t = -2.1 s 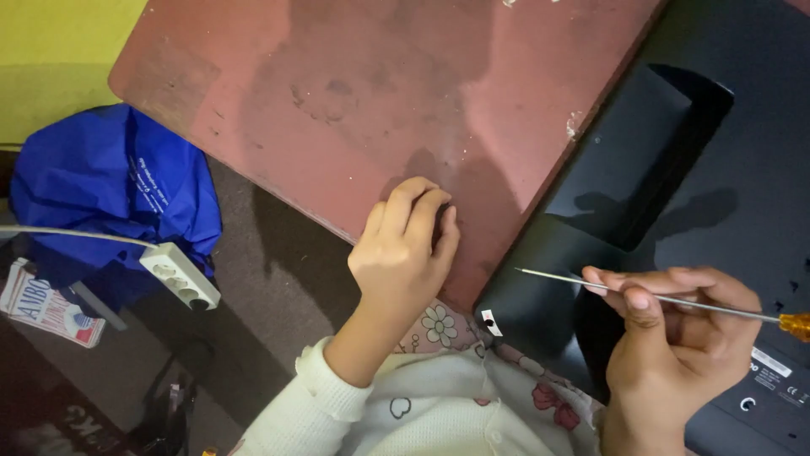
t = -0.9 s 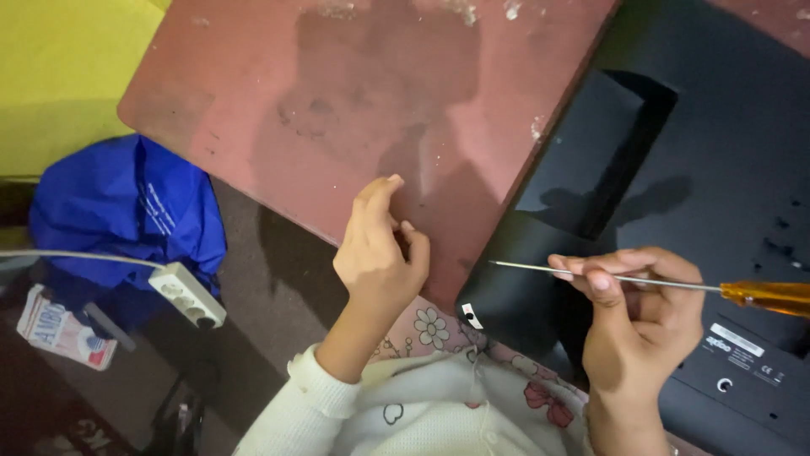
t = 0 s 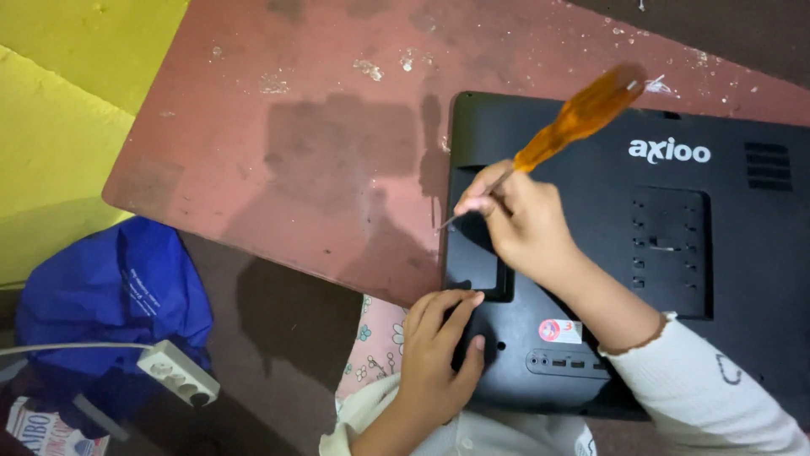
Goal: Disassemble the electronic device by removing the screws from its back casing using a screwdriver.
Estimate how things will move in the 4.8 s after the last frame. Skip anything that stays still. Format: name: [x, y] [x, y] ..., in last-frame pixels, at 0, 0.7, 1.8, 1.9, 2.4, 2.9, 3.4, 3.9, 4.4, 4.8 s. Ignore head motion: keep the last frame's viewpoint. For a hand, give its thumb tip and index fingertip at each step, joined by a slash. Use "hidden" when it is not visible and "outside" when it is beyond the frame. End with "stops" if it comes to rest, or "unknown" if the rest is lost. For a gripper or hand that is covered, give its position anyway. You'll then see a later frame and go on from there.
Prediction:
orange-handled screwdriver: [538, 149] [552, 183] [452, 177] [434, 187] [465, 168] [475, 184] [475, 180] [476, 169] [486, 173] [475, 176]
left hand: [477, 334]/[480, 298] [477, 334]/[480, 298] [490, 204]/[440, 160] [497, 193]/[445, 180] [441, 200]/[452, 194] [467, 211]/[465, 192] [459, 205]/[460, 200] [461, 214]/[445, 198] [455, 207]/[440, 194] [452, 204]/[438, 209]
right hand: [471, 193]/[475, 196] [493, 203]/[484, 211] [470, 207]/[469, 217] [468, 215]/[472, 223] [454, 202]/[454, 215] [457, 204]/[467, 226] [461, 205]/[437, 232] [448, 208]/[434, 217] [445, 202]/[428, 217] [437, 212]/[430, 209]

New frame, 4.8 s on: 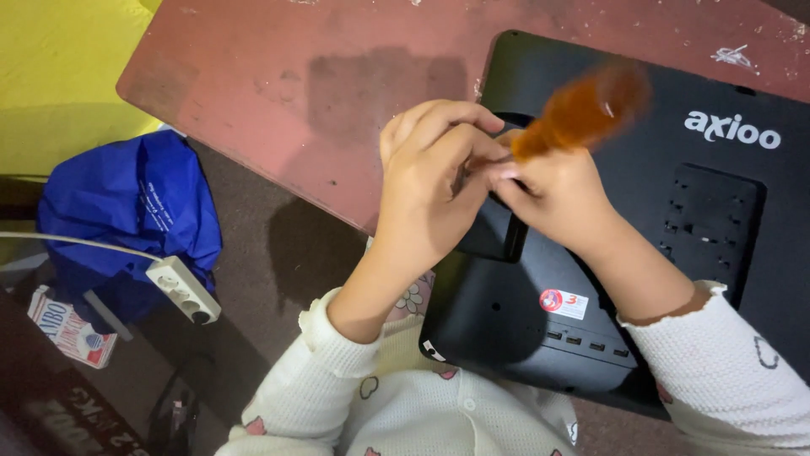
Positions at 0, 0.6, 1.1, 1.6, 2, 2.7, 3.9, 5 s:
orange-handled screwdriver: [544, 134] [558, 135] [541, 138] [627, 74] [679, 76] [653, 84] [594, 108] [642, 77]
tiny dark screw: hidden hidden hidden [471, 179] hidden hidden [387, 161] [394, 153]
left hand: [515, 160]/[499, 162] [521, 174]/[500, 153] [513, 163]/[486, 168] [470, 197]/[466, 173] [443, 176]/[442, 172] [354, 166]/[359, 164] [375, 163]/[377, 157] [365, 163]/[365, 138]
right hand: [490, 170]/[482, 167] [498, 167]/[477, 172] [495, 168]/[484, 173] [493, 159]/[488, 159] [509, 147]/[505, 150] [526, 144]/[518, 146] [515, 138]/[511, 141] [542, 112]/[541, 114]

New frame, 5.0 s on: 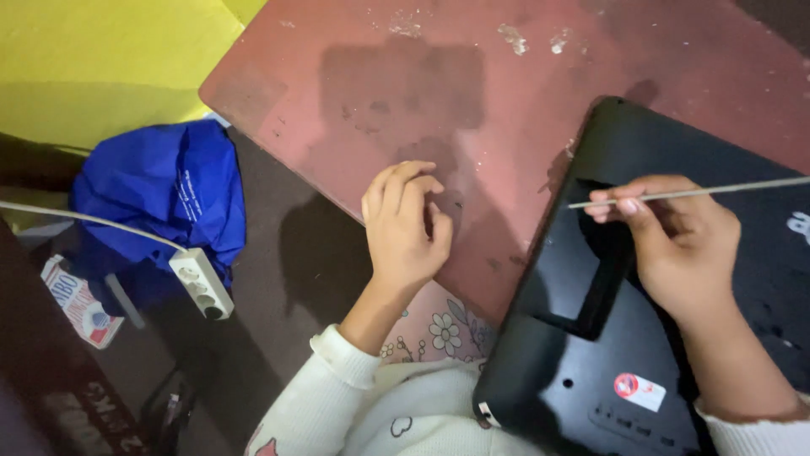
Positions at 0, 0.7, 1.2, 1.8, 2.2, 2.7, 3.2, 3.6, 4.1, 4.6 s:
orange-handled screwdriver: [747, 186] outside outside outside [654, 261] [614, 270] [591, 281] [610, 283] [564, 282] [550, 259]
black Axioo all-in-one computer: [709, 304] [755, 324] [762, 335] [731, 340] [746, 366] [760, 414] stops
left hand: [430, 213]/[437, 190] [486, 388]/[564, 323] outside/[581, 437] outside outside [512, 334]/[529, 281] [589, 336]/[592, 319] [592, 375]/[606, 321] [530, 325]/[549, 297] [526, 309]/[533, 304]
right hand: [627, 196]/[624, 197] outside outside [720, 233]/[713, 233] [552, 294]/[510, 302] [534, 293]/[498, 294] [549, 234]/[557, 223] [510, 267]/[503, 262] [503, 280]/[471, 282] [503, 276]/[492, 290]

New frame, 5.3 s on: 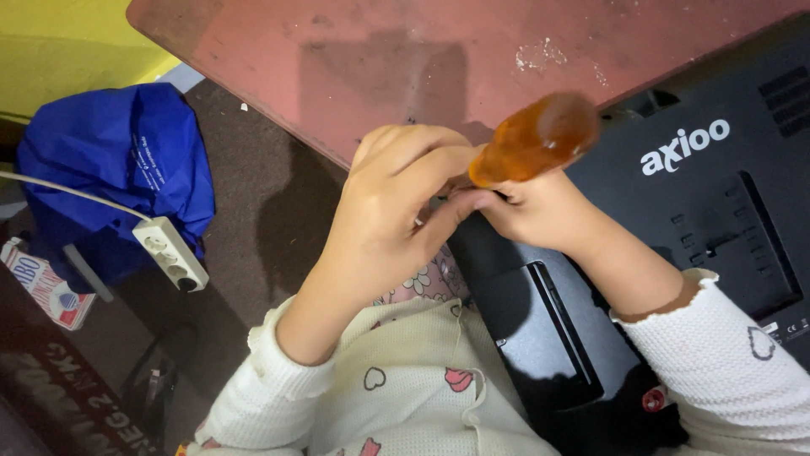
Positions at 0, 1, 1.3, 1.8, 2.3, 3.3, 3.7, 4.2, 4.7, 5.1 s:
orange-handled screwdriver: [513, 152] [503, 187] [499, 168] [506, 146] [521, 141] [528, 164] [527, 173] [527, 157] [516, 197] [601, 92]
left hand: [486, 187]/[481, 165] [470, 191]/[453, 194] [483, 187]/[479, 175] [459, 183]/[480, 175] [482, 180]/[471, 176] [488, 195]/[469, 188] [474, 190]/[476, 191] [470, 189]/[471, 181] [479, 199]/[456, 200] [419, 169]/[444, 176]
right hand: [473, 193]/[461, 198] [455, 201]/[474, 197] [467, 190]/[465, 191] [468, 183]/[475, 199] [465, 185]/[451, 187] [465, 194]/[449, 198] [450, 198]/[457, 200] [466, 185]/[463, 189] [454, 207]/[474, 208] [460, 181]/[460, 186]

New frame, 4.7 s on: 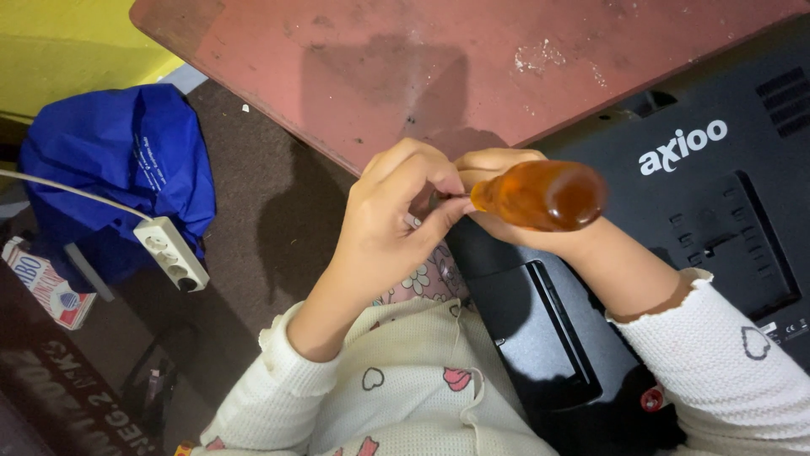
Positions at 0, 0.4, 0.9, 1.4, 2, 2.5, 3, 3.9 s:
orange-handled screwdriver: [513, 195] [596, 92] [568, 127] [661, 58] [612, 64] [615, 62] [628, 55] [671, 50]
tiny dark screw: hidden [445, 196] [462, 173] [476, 155] [504, 158] [418, 138] [421, 145] [418, 151]
left hand: [477, 197]/[453, 198] [418, 167]/[442, 174] [374, 155]/[397, 162] [444, 173]/[446, 168] [506, 149]/[498, 144] [406, 127]/[417, 121] [410, 131]/[419, 123] [402, 142]/[401, 97]
right hand: [452, 205]/[472, 206] [458, 180]/[458, 185] [452, 187]/[448, 192] [531, 119]/[521, 125] [551, 108]/[541, 117] [540, 113]/[531, 118] [537, 118]/[527, 121] [548, 119]/[536, 119]

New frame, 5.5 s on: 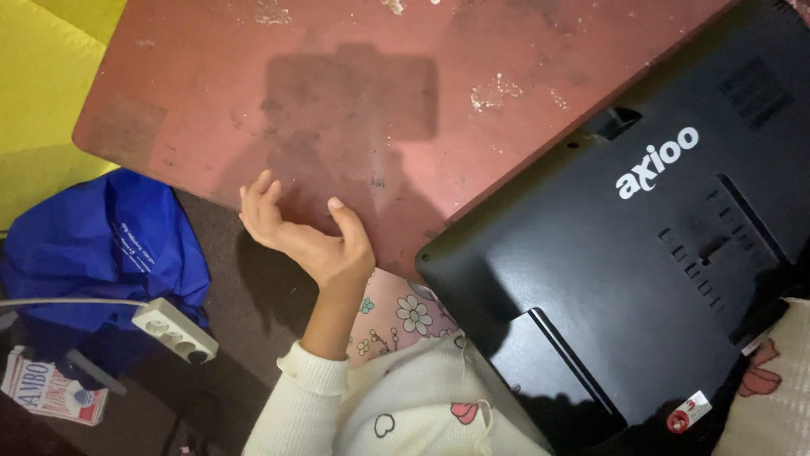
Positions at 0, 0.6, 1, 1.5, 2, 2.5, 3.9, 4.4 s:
black Axioo all-in-one computer: [683, 241] [683, 241] [683, 241] [676, 243] [688, 235] [696, 238] [733, 233] [746, 244]
worn red table: [424, 70] [424, 70] [453, 71] [456, 77] [464, 74] [460, 78] [557, 87] [557, 87]
left hand: [330, 199]/[273, 184] [198, 172]/[224, 155] [200, 182]/[228, 152] [197, 172]/[141, 176] [187, 39]/[154, 64] [184, 41]/[160, 71] [609, 238]/[594, 161] [617, 284]/[596, 207]

